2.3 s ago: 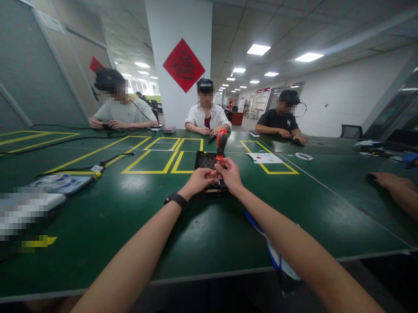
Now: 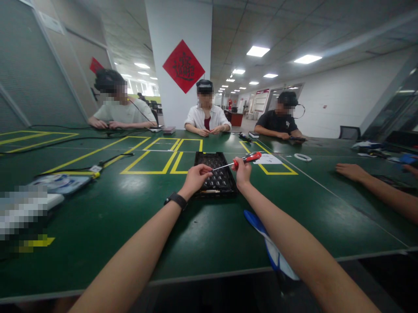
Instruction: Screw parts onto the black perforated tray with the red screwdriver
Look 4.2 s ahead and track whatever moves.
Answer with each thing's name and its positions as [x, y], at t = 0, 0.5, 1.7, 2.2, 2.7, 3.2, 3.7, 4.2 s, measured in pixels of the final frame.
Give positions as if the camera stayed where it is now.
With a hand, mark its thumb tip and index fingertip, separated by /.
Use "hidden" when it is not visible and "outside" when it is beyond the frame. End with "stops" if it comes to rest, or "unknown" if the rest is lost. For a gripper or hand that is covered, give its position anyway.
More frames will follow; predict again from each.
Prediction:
red and black screwdriver: [240, 161] [239, 160] [231, 158] [235, 157] [234, 160] [234, 159] [234, 159] [229, 160]
left hand: [212, 174]/[212, 171] [208, 178]/[215, 170] [207, 180]/[215, 174] [214, 181]/[219, 171] [217, 172]/[218, 185] [220, 175]/[219, 188] [222, 184]/[220, 182] [221, 183]/[221, 183]
right hand: [239, 158]/[235, 162] [235, 158]/[232, 163] [230, 156]/[226, 156] [233, 157]/[229, 158] [232, 160]/[228, 163] [232, 160]/[227, 162] [233, 161]/[228, 161] [226, 163]/[223, 160]

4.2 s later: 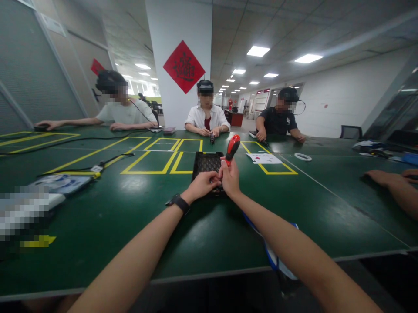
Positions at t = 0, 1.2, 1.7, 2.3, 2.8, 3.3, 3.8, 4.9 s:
red and black screwdriver: [228, 160] [226, 158] [223, 158] [222, 156] [220, 156] [219, 157] [218, 158] [215, 158]
right hand: [225, 163]/[222, 160] [224, 163]/[221, 159] [222, 164]/[221, 158] [222, 163]/[219, 159] [219, 163]/[219, 165] [219, 163]/[218, 165] stops

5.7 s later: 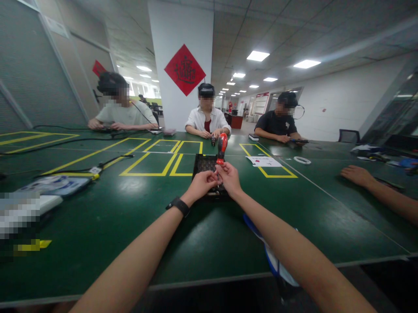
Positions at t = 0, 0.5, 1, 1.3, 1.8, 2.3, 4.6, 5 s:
red and black screwdriver: [220, 159] [220, 159] [218, 160] [220, 159] [218, 159] [219, 159] [185, 170] [186, 170]
black perforated tray: [210, 177] [210, 177] [210, 177] [210, 177] [210, 177] [210, 177] hidden [299, 187]
left hand: [221, 183]/[218, 182] [220, 182]/[220, 182] [218, 183]/[219, 184] [221, 183]/[219, 183] [221, 183]/[219, 183] [220, 183]/[220, 184] [184, 175]/[181, 180] [187, 174]/[183, 182]

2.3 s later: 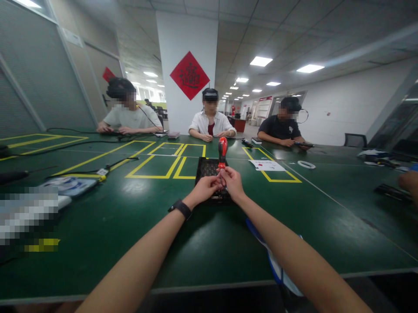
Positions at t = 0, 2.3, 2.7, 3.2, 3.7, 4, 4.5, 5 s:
red and black screwdriver: [222, 163] [188, 173] stops
black perforated tray: [214, 180] hidden [303, 192] stops
small tan stick-shaped part: hidden hidden [329, 216] [335, 217] [337, 218] [337, 218] [338, 218] [334, 216]
left hand: [222, 187]/[222, 187] [187, 177]/[184, 183] [191, 177]/[186, 185] stops

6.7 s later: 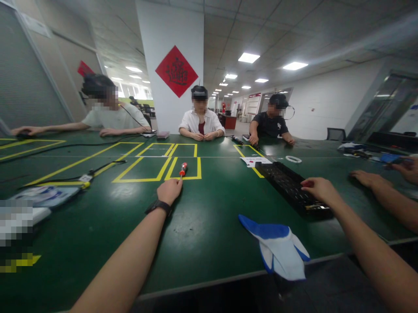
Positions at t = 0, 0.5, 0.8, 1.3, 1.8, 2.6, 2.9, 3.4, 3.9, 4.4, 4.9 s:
red and black screwdriver: [182, 173] [181, 174] [182, 175] [181, 174] [182, 174] [182, 174] [183, 173] [176, 174] [167, 167] [180, 148] [226, 171]
black perforated tray: [292, 188] [292, 188] [292, 188] [292, 188] [292, 188] [292, 188] [294, 187] [281, 180] [206, 181] [198, 184] [200, 184]
small tan stick-shaped part: [316, 207] [315, 207] [315, 207] [313, 207] [315, 206] [289, 186] [289, 187] [272, 179] [202, 182] [197, 184] [197, 185]
left hand: [184, 180]/[180, 187] [183, 180]/[179, 187] [183, 180]/[180, 187] [183, 180]/[179, 187] [183, 181]/[180, 187] [184, 181]/[180, 188] [184, 180]/[179, 187] [182, 181]/[179, 187] [173, 175]/[175, 180] [183, 167]/[187, 171] [185, 172]/[184, 166]
right hand: [304, 190]/[303, 187] [318, 203]/[316, 203] [319, 202]/[315, 201] [299, 192]/[299, 191] [314, 206]/[312, 206] [292, 185]/[291, 184] [308, 183]/[308, 186] [296, 180]/[297, 185] [226, 180]/[225, 183] [209, 172]/[215, 170] [223, 168]/[224, 177]

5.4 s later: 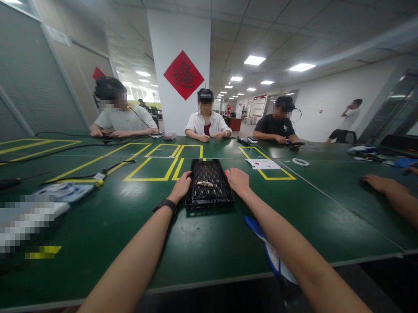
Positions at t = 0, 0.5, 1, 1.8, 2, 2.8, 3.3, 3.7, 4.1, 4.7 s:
small tan stick-shaped part: [205, 183] [204, 179] [204, 198] stops
right hand: [225, 171]/[229, 177] [205, 181]/[207, 180] [207, 199]/[206, 197] stops

